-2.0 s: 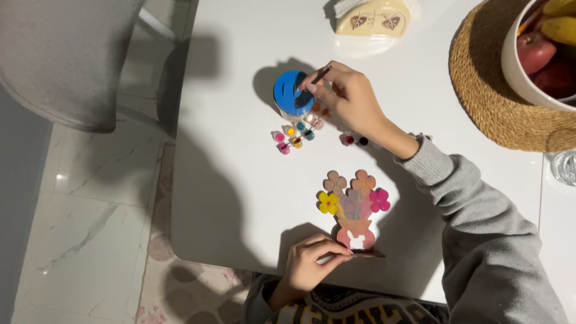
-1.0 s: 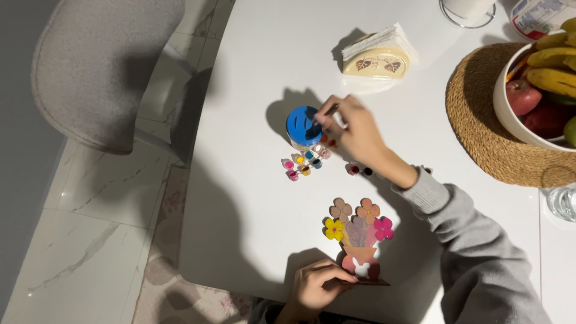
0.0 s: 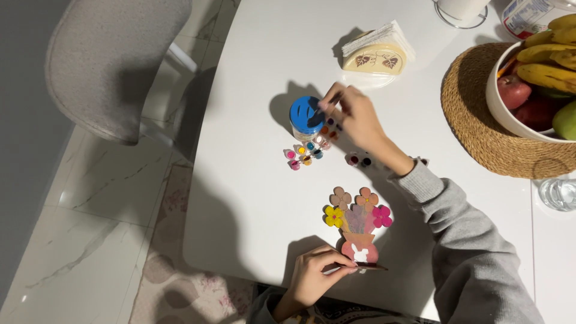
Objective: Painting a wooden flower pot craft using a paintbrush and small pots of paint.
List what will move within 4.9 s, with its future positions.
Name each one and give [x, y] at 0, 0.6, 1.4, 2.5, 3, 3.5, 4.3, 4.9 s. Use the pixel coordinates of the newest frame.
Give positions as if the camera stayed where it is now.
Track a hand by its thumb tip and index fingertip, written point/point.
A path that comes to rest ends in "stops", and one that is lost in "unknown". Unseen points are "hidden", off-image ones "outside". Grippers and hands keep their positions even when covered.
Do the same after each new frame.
dark-handled paintbrush: [328, 103] [340, 94] [345, 100] [356, 104] [359, 96] [348, 110] [352, 101] [528, 171]
left hand: [353, 271]/[352, 265] [352, 270]/[351, 264] [354, 273]/[352, 268] [353, 272]/[352, 266] [353, 270]/[352, 265] [352, 277]/[351, 271] [345, 273]/[343, 267] [341, 277]/[344, 269]
right hand: [320, 103]/[324, 106] [345, 85]/[344, 84] [349, 93]/[356, 92] [353, 105]/[359, 102] [353, 90]/[367, 95] [339, 108]/[351, 109] [355, 96]/[356, 95] [556, 173]/[551, 169]

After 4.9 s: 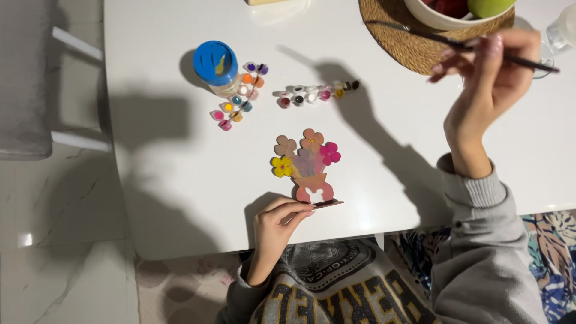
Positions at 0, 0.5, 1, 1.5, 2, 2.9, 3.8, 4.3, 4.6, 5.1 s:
dark-handled paintbrush: [464, 47] [458, 92] [428, 95] [414, 102] [414, 110] [384, 96] [363, 81] [356, 83] [339, 79] [339, 76]
wooden flower pot craft: [308, 170] [315, 176] [313, 179] [311, 189] stops
paint pot strip with purple, orange and teal: [241, 96] [241, 96] [241, 96] [241, 96] [241, 96] [241, 96] [231, 109] [232, 107] [230, 108] [236, 115]
left hand: [310, 214]/[310, 206] [313, 220]/[312, 214] [315, 229]/[310, 216] [277, 197]/[270, 194] [269, 190]/[263, 188] [225, 175]/[215, 173] [259, 115]/[237, 108] [250, 114]/[250, 106] [259, 119]/[256, 112] [259, 129]/[261, 126]
right hand: [490, 40]/[487, 37] [472, 86]/[468, 89] [444, 94]/[436, 89] [422, 104]/[419, 98] [428, 108]/[421, 106] [389, 92]/[383, 89] [368, 76]/[362, 76] [357, 79]/[354, 78] [340, 73]/[336, 77] [338, 70]/[334, 76]

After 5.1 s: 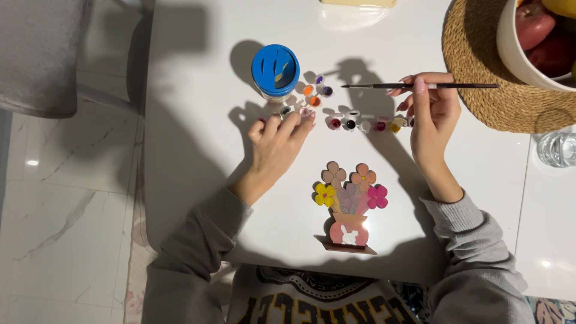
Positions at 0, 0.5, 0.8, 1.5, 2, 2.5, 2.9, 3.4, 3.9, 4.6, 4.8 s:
dark-handled paintbrush: [419, 86] [410, 71] [501, 37] [477, 61] [461, 75] [430, 88] [408, 86] [391, 95] [394, 84] [411, 72] [418, 68]
paint pot strip with purple, orange and teal: [299, 106] [298, 107] [296, 109] [304, 105] [297, 111] [295, 109] [295, 107] [296, 108] [296, 97] [287, 107] [282, 113]
left hand: [309, 119]/[311, 116] [304, 125]/[309, 112] [312, 123]/[307, 112] [316, 122]/[309, 115] [310, 129]/[306, 117] [310, 138]/[304, 117] [309, 136]/[305, 116] [311, 136]/[305, 115] [332, 105]/[309, 88] [318, 83]/[305, 80] [311, 96]/[311, 94]
right hand: [422, 80]/[413, 85] [397, 67]/[396, 69] [535, 34]/[527, 32] [571, 58]/[556, 61] [455, 71]/[456, 72] [426, 83]/[428, 85] [392, 84]/[393, 83] [378, 92]/[375, 92] [388, 80]/[383, 85] [403, 69]/[403, 67] [408, 65]/[409, 62]

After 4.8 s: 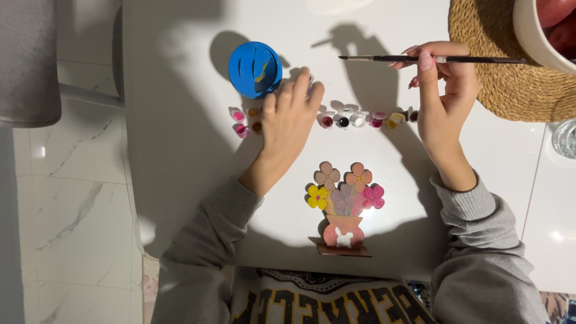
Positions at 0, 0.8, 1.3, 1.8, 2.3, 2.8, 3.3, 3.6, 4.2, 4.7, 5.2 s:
dark-handled paintbrush: [432, 59] [438, 114] [356, 166] [351, 137] [359, 122] [358, 129] [352, 134] [349, 140] stops
paint pot strip with purple, orange and teal: [276, 110] [262, 115] [266, 121] [267, 112] [266, 113] [268, 115] [268, 115] [268, 115] stops
left hand: [309, 88]/[308, 85] [310, 128]/[307, 102] [294, 110]/[309, 98] [303, 129]/[307, 109] [310, 123]/[309, 98] [300, 114]/[312, 92] [299, 114]/[310, 92] [301, 113]/[311, 91] [300, 114]/[310, 92] [298, 114]/[311, 89] [285, 112]/[310, 95]
right hand: [421, 56]/[421, 52] [432, 109]/[433, 106] [344, 161]/[344, 154] [336, 135]/[340, 130] [340, 122]/[343, 121] [340, 127]/[341, 124] [332, 133]/[336, 128] [331, 137]/[337, 135] [332, 136]/[336, 132] [331, 138]/[335, 135] [329, 135]/[329, 134]

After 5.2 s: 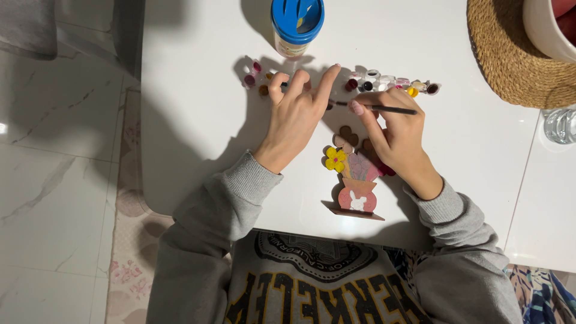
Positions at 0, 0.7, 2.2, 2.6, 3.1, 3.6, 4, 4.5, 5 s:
dark-handled paintbrush: [373, 107] [373, 105] [451, 110] [458, 134] [471, 145] [459, 213] [415, 243] stops
wooden flower pot craft: [359, 175] [359, 175] [359, 175] [359, 175] [358, 177] [369, 187] [371, 193] stops
paint pot strip with purple, orange and teal: [289, 84] [289, 83] [296, 79] [304, 86] stops
left hand: [306, 82]/[336, 64] [306, 83]/[336, 64] [316, 107]/[335, 63] [348, 154]/[326, 124] [363, 212]/[341, 195] [369, 214]/[353, 197] [369, 216]/[356, 202] stops
right hand: [355, 102]/[355, 101] [356, 100]/[358, 100] [471, 101]/[451, 106] [480, 130]/[458, 129] [478, 141]/[461, 137] [450, 206]/[452, 205] [411, 229]/[417, 237] [407, 226]/[414, 234] [411, 230]/[417, 236]

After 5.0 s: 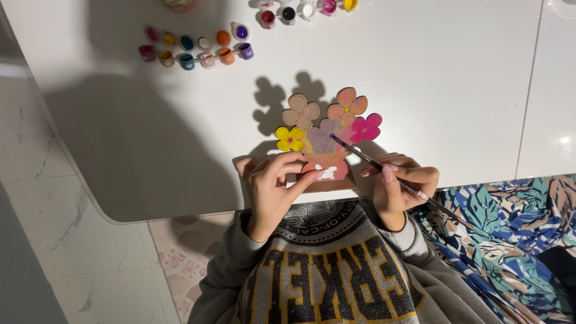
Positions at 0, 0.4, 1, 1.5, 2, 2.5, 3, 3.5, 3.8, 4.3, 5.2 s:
dark-handled paintbrush: [399, 180] [397, 181] [398, 186] [399, 185] [399, 188] [404, 189] [403, 189] [400, 194] stops
left hand: [322, 170]/[304, 158] [320, 167]/[304, 159] [321, 171]/[303, 161] [322, 171]/[303, 161] [322, 171]/[305, 161] [322, 170]/[304, 161] [321, 170]/[304, 160] [321, 170]/[303, 160] [320, 170]/[304, 159] [317, 168]/[305, 156] [312, 165]/[305, 156]
right hand: [388, 169]/[397, 174] [382, 165]/[392, 171] [384, 171]/[394, 175] [385, 171]/[394, 174] [381, 173]/[392, 178] [384, 173]/[394, 178] [382, 169]/[392, 175] [378, 176]/[389, 183] [373, 174]/[385, 181] [382, 176]/[393, 181] [379, 174]/[389, 179]

